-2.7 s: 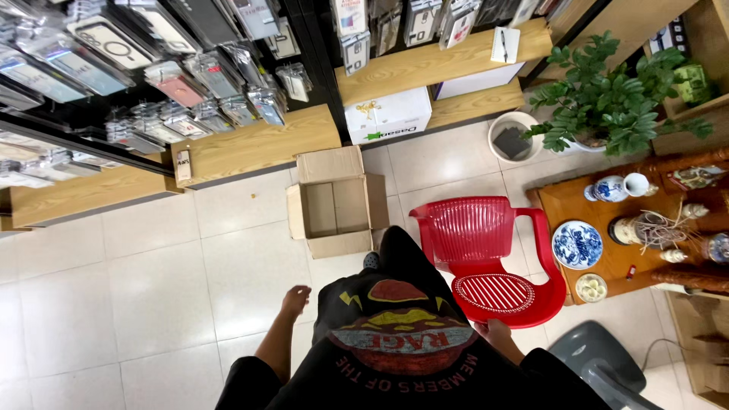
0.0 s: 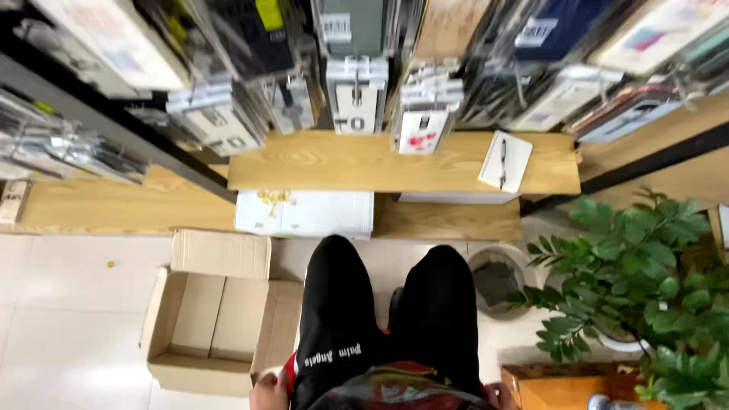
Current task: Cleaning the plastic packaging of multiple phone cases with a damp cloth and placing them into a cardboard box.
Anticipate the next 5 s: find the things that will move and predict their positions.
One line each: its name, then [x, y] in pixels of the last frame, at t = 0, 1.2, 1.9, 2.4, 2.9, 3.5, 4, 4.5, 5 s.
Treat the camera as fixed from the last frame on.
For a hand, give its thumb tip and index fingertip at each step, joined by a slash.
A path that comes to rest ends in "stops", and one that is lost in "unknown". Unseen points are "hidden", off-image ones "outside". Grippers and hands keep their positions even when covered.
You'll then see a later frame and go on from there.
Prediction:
red plastic chair: [385, 370] [381, 349] stops
stack of packaged phone cases: [219, 123] [219, 123] [219, 123] [271, 126] [271, 141] [308, 209] [378, 210] [382, 181] [379, 175]
left hand: [285, 366]/[278, 389] [316, 380]/[301, 382] [293, 237]/[278, 218] [268, 117]/[241, 83] [265, 129]/[252, 102] [310, 187]/[304, 175] [376, 184]/[362, 183] [376, 191]/[359, 187] [372, 186]/[357, 187]
right hand: [485, 384]/[486, 390] [446, 398]/[456, 403] [433, 334]/[442, 345] [393, 271]/[393, 278] [384, 282]/[383, 280] [389, 275]/[386, 266] [381, 224]/[391, 212] [389, 196]/[397, 187] [391, 203]/[398, 194]

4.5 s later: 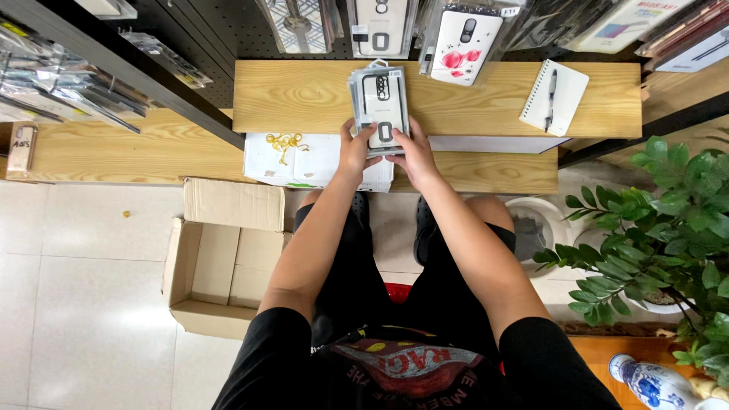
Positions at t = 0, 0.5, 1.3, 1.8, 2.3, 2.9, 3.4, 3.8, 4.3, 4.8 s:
white plastic basin: [531, 235] [531, 235] [531, 235] [531, 235] [523, 240] [519, 223] [550, 194] [531, 190] [431, 234] [424, 249]
left hand: [375, 123]/[354, 120] [369, 118]/[351, 122] [367, 130]/[345, 113] [424, 201]/[424, 191] [432, 211]/[431, 199] [422, 193]/[418, 183] [404, 184]/[406, 180] [424, 167]/[424, 154] [366, 211]/[364, 186] [360, 247]/[349, 220]
right hand: [392, 127]/[401, 115] [395, 137]/[403, 124] [527, 234]/[523, 237] [520, 276]/[515, 280] [506, 279]/[512, 281] [522, 268]/[530, 268] [569, 253]/[579, 251] [576, 249]/[583, 240] [486, 246]/[491, 241] [486, 239]/[496, 230]

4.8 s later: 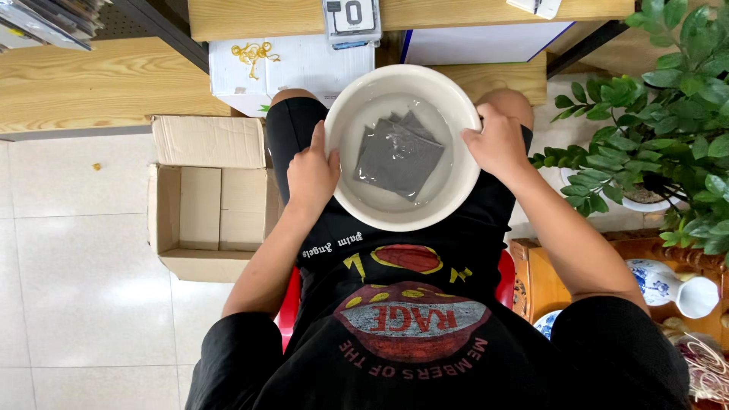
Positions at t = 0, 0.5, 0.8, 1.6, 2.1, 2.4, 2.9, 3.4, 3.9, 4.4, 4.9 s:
grey cloth: [399, 156] [399, 156] [390, 138] [384, 139] [369, 147] [379, 145] [387, 138] [372, 146] [396, 138] [391, 134] [389, 121]
left hand: [334, 154]/[320, 125] [333, 163]/[319, 133] [335, 161]/[320, 134] [333, 161]/[318, 133] [334, 160]/[321, 138] [334, 159]/[321, 134] [335, 160]/[321, 134] [335, 160]/[322, 134] [334, 160]/[321, 132] [336, 160]/[322, 126] [398, 142]/[385, 110]
right hand: [467, 135]/[477, 126] [431, 149]/[433, 132] [391, 191]/[382, 169] [384, 136]/[403, 136] [389, 176]/[374, 165] [385, 154]/[385, 145] [387, 147]/[396, 133] [391, 172]/[373, 150] [391, 144]/[405, 130] [385, 122]/[390, 124] [405, 133]/[397, 95]

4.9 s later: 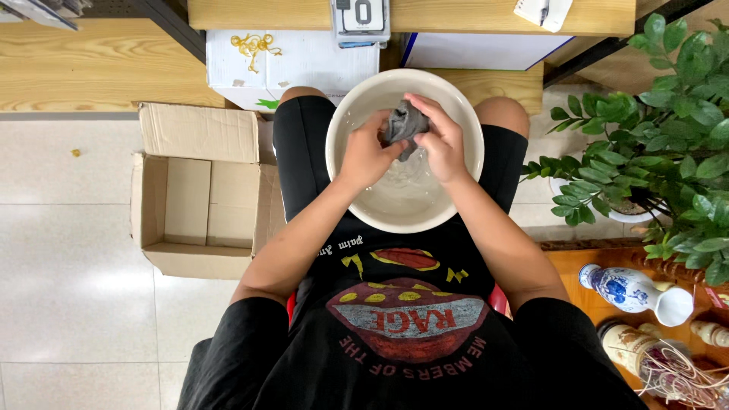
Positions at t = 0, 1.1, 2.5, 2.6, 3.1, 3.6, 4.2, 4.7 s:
grey cloth: [404, 125] [393, 130] [440, 136] [429, 140] [402, 140] [378, 143] [403, 177] [388, 164]
left hand: [406, 144]/[395, 111] [382, 128]/[376, 122] [424, 187]/[404, 112] [423, 193]/[400, 109] [387, 132]/[385, 127] [382, 122]/[377, 93] [387, 171]/[429, 171] [371, 156]/[372, 164]
right hand: [415, 136]/[410, 97] [408, 140]/[403, 132] [466, 103]/[452, 99] [441, 110]/[427, 106] [455, 144]/[447, 136] [363, 181]/[378, 141] [388, 188]/[383, 169] [377, 170]/[384, 172]

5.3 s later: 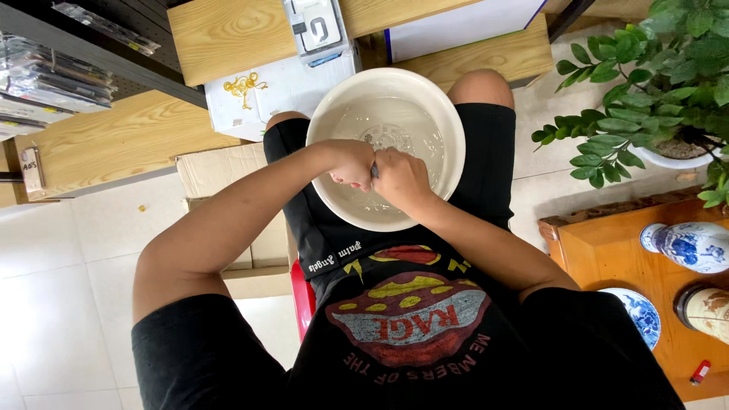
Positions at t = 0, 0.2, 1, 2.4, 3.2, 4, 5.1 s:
left hand: [364, 186]/[363, 186] [367, 181]/[360, 172] [383, 165]/[377, 164] [371, 172]/[388, 165] [367, 184]/[361, 185] [367, 190]/[364, 190] [367, 179]/[363, 176]
right hand: [375, 171]/[377, 166] [373, 171]/[376, 161] [372, 189]/[380, 189] [371, 194]/[381, 195] [370, 178]/[380, 179] [365, 171]/[380, 169] [368, 175]/[378, 176]

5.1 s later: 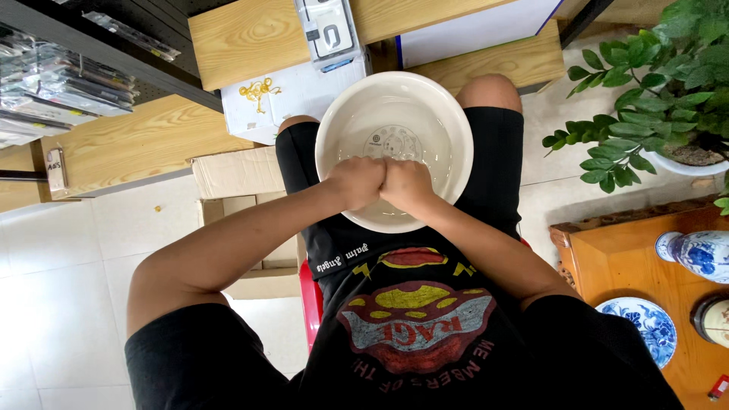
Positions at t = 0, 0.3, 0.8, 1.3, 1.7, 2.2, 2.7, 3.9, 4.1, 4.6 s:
white plastic basin: [394, 151] [394, 151] [394, 151] [394, 151] [394, 151] [398, 151] [405, 151] [523, 42] [536, 70] [532, 134]
grey cloth: [384, 180] [379, 171] [375, 137] [384, 135] [362, 136] [364, 151] [337, 158] [321, 149] [327, 150] [341, 147]
left hand: [378, 181]/[373, 179] [385, 184]/[376, 188] [371, 133]/[366, 126] [351, 127]/[365, 113] [364, 129]/[362, 114] [352, 135]/[371, 138] [317, 139]/[335, 146] [300, 127]/[328, 135] [313, 129]/[335, 138] [329, 125]/[343, 136]
right hand: [379, 178]/[388, 179] [382, 167]/[389, 169] [385, 151]/[390, 134] [396, 148]/[386, 126] [375, 169]/[367, 145] [413, 94]/[426, 78] [426, 100]/[441, 93] [574, 84]/[586, 84] [569, 120]/[582, 122] [540, 172]/[552, 178]

